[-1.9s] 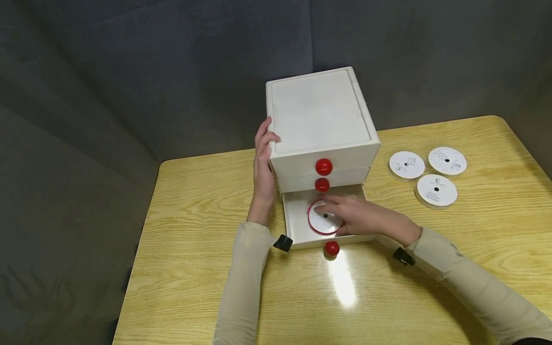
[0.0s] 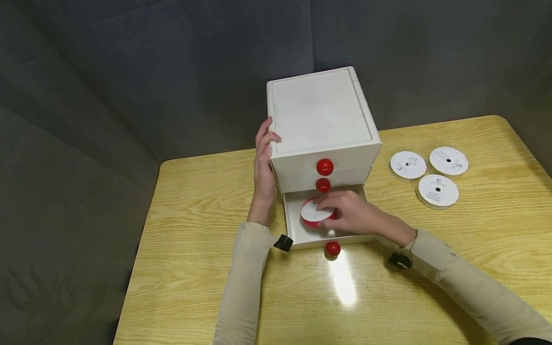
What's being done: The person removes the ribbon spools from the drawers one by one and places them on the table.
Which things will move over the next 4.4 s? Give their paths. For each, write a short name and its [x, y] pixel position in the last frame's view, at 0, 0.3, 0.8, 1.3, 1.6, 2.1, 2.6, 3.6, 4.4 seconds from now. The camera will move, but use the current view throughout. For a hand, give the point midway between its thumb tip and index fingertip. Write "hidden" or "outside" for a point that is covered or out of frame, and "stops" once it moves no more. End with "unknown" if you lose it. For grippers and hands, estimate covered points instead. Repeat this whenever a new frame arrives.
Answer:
red ribbon spool: [318, 212] [323, 210] [336, 205] [364, 194] [380, 189] [399, 178] [400, 180] [407, 188] [408, 193]
cream ribbon spool with white sides: [438, 191] [438, 191] [438, 191] [438, 191] [438, 191] [438, 191] [438, 191] [452, 188] [459, 189]
right hand: [318, 216] [322, 215] [336, 210] [363, 202] [377, 196] [394, 187] [393, 186] [399, 192] [404, 200]

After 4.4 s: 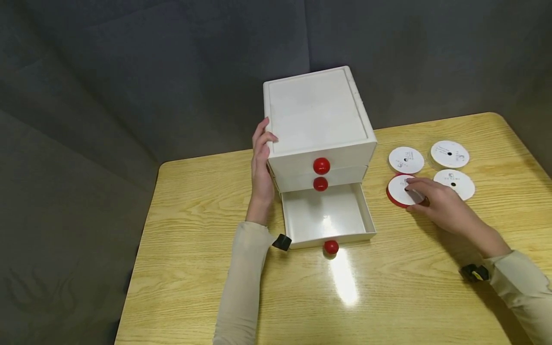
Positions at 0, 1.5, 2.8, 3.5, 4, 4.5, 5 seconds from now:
white drawer with red knob: [328, 219] [328, 219] [328, 219] [328, 217] [328, 214] [327, 211] [326, 207]
right hand: [401, 198] [347, 245] [326, 247] [325, 244] [326, 239] [326, 236] [324, 232]

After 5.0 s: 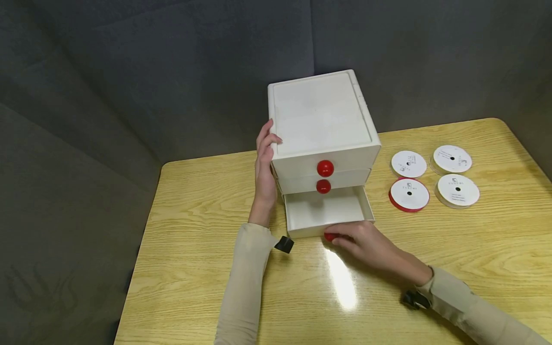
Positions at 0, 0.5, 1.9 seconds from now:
right hand: [327, 234] [325, 227] [322, 212]

